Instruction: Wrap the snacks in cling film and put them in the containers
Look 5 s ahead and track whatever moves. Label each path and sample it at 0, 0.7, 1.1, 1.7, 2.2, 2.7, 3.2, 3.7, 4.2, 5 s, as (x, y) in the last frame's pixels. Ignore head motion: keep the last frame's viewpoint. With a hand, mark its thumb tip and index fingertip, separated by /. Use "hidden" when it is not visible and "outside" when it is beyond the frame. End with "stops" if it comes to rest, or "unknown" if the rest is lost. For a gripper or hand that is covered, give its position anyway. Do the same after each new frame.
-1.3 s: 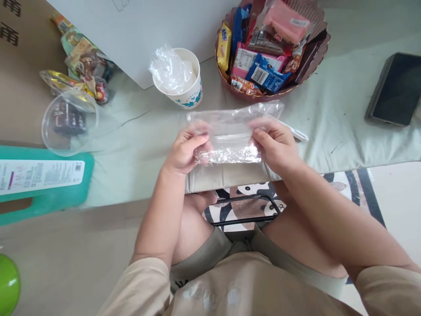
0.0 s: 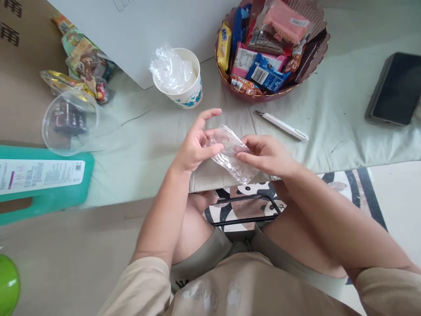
small clear cling film piece: (232, 154) (232, 147) (231, 141) (233, 138) (231, 138) (227, 139) (229, 140) (157, 52) (187, 78) hidden
white paper cup with crumpled film: (179, 79) (179, 79) (179, 79) (179, 79) (179, 79) (179, 79) (179, 79) (179, 79) (179, 79) (190, 68)
left hand: (227, 149)/(221, 115) (229, 155)/(230, 151) (226, 150)/(224, 146) (225, 142)/(227, 128) (221, 143)/(223, 134) (217, 142)/(220, 142) (229, 145)/(225, 148) (161, 62)/(151, 69) (176, 87)/(179, 87) (191, 96)/(196, 86)
right hand: (233, 155)/(238, 152) (235, 154)/(235, 155) (237, 146)/(233, 138) (241, 137)/(238, 125) (238, 135)/(241, 124) (232, 150)/(229, 147) (234, 143)/(236, 144) (227, 129)/(229, 128) (235, 120)/(236, 117) (261, 100)/(257, 100)

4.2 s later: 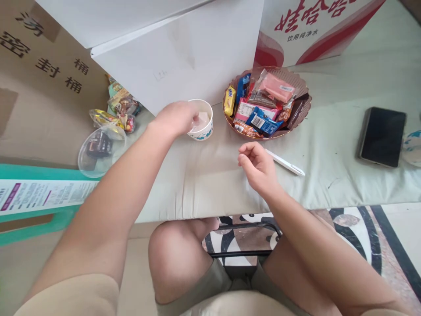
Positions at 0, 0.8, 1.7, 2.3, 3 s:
white paper cup with crumpled film: (201, 122) (204, 115) (415, 24) (367, 43) (375, 39)
red scalloped bowl of snacks: (266, 104) (266, 102) (350, 106) (355, 104) (357, 104)
left hand: (191, 125)/(194, 125) (203, 133)/(207, 125) (384, 41)/(383, 41) (378, 37)/(379, 37) (343, 59)/(337, 60)
right hand: (239, 157)/(239, 154) (261, 139)/(258, 139) (326, 144)/(319, 152) (331, 144)/(325, 153) (335, 146)/(323, 153)

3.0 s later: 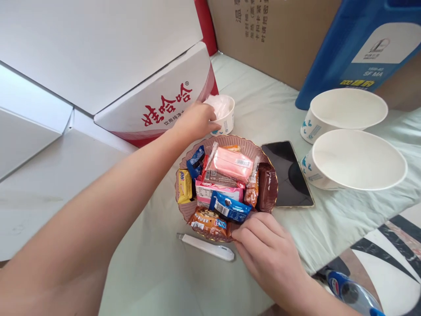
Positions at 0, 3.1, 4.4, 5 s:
red scalloped bowl of snacks: (226, 187) (213, 75) hidden hidden
clear plastic bowl: outside outside (148, 216) (150, 208)
empty white paper cup: (355, 162) (355, 162) (355, 162) (361, 150)
left hand: (219, 126)/(215, 128) (192, 146)/(194, 151) outside (311, 175)/(325, 185)
right hand: (241, 231)/(234, 244) (205, 94)/(190, 97) (159, 253)/(154, 249) (348, 207)/(324, 160)

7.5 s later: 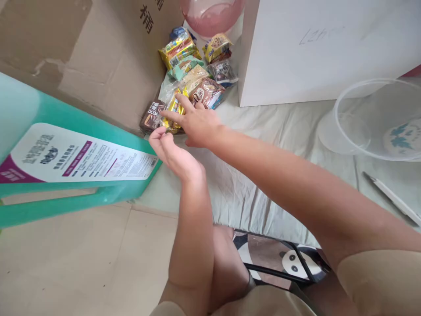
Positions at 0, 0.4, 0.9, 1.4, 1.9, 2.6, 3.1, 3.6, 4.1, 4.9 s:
white utility knife: (393, 198) (393, 198) (393, 198) (393, 198) (393, 198) (393, 198) (393, 198) (393, 198) (393, 198) outside
bunch of yellow snack sticks: (176, 109) (191, 114) (313, 158) (355, 174) (410, 217) outside outside outside (355, 171) (352, 170)
large clear cling film sheet: (172, 104) (183, 116) (308, 153) (382, 143) (419, 213) outside outside outside (362, 165) (358, 165)
small red and white snack packet: (240, 120) (276, 139) (323, 163) (398, 188) stops
left hand: (161, 135)/(163, 132) (158, 140)/(153, 140) (318, 174)/(299, 145) (366, 224)/(323, 176) outside outside/(417, 195) outside outside (380, 189)/(356, 173) (360, 196)/(356, 176)
right hand: (173, 135)/(164, 115) (196, 130)/(179, 116) (304, 183)/(303, 160) outside outside/(420, 190) unknown

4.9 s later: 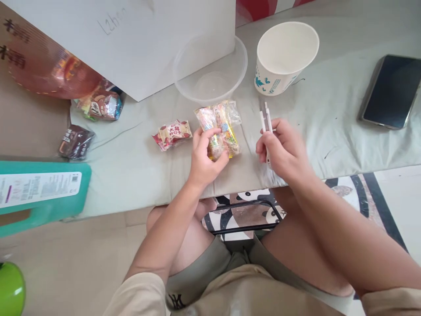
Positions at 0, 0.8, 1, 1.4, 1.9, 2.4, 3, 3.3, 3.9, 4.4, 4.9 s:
white utility knife: (267, 130) (241, 148) (238, 154) (237, 175) (276, 122) (285, 127) stops
bunch of yellow snack sticks: (220, 130) (222, 130) (218, 131) (197, 127) (233, 146) (229, 154) (230, 145) (228, 147) (227, 149) (227, 149) (225, 141)
large clear cling film sheet: (220, 124) (229, 128) (224, 127) (193, 123) (233, 143) (227, 157) (228, 144) (221, 145) (230, 151) stops
left hand: (228, 149)/(220, 133) (226, 149)/(225, 147) (221, 147)/(221, 145) (196, 141)/(197, 136) (241, 170)/(228, 141) (210, 148)/(209, 138) (175, 137)/(175, 142) (200, 149)/(190, 135) (198, 169)/(198, 173) (183, 158)/(177, 146) (213, 146)/(222, 144)
right hand: (261, 133)/(261, 140) (229, 149)/(233, 162) (227, 157)/(233, 171) (229, 178)/(242, 191) (274, 128)/(273, 124) (251, 177)/(239, 169) (297, 135)/(280, 137) (253, 153)/(250, 146) (253, 175)/(264, 184) (250, 148)/(242, 120) (227, 135)/(219, 124)

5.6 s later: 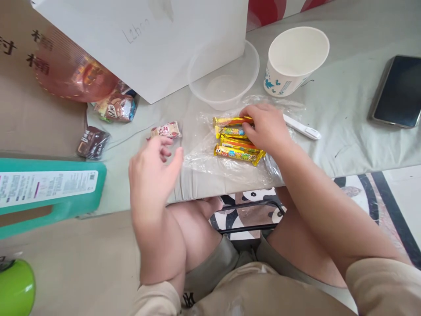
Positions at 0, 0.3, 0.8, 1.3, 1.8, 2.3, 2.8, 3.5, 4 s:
bunch of yellow snack sticks: (237, 140) (238, 138) (232, 145) (231, 142) (235, 147) (240, 142) (270, 114) (232, 79) (232, 79)
large clear cling film sheet: (234, 158) (234, 158) (243, 153) (241, 148) (245, 154) (244, 154) (244, 152) (251, 149) (242, 151)
left hand: (187, 151)/(185, 152) (219, 136)/(228, 133) (206, 144)/(209, 130) (200, 134)/(200, 117) (207, 137)/(203, 118) (206, 137)/(204, 119) (205, 138)/(203, 119) (204, 137)/(204, 119) (210, 150)/(204, 131)
right hand: (246, 123)/(238, 119) (246, 123)/(237, 117) (237, 155)/(235, 132) (236, 152)/(235, 134) (244, 155)/(234, 133) (252, 152)/(244, 137) (266, 126)/(265, 99) (205, 60)/(217, 55) (252, 153)/(239, 145)

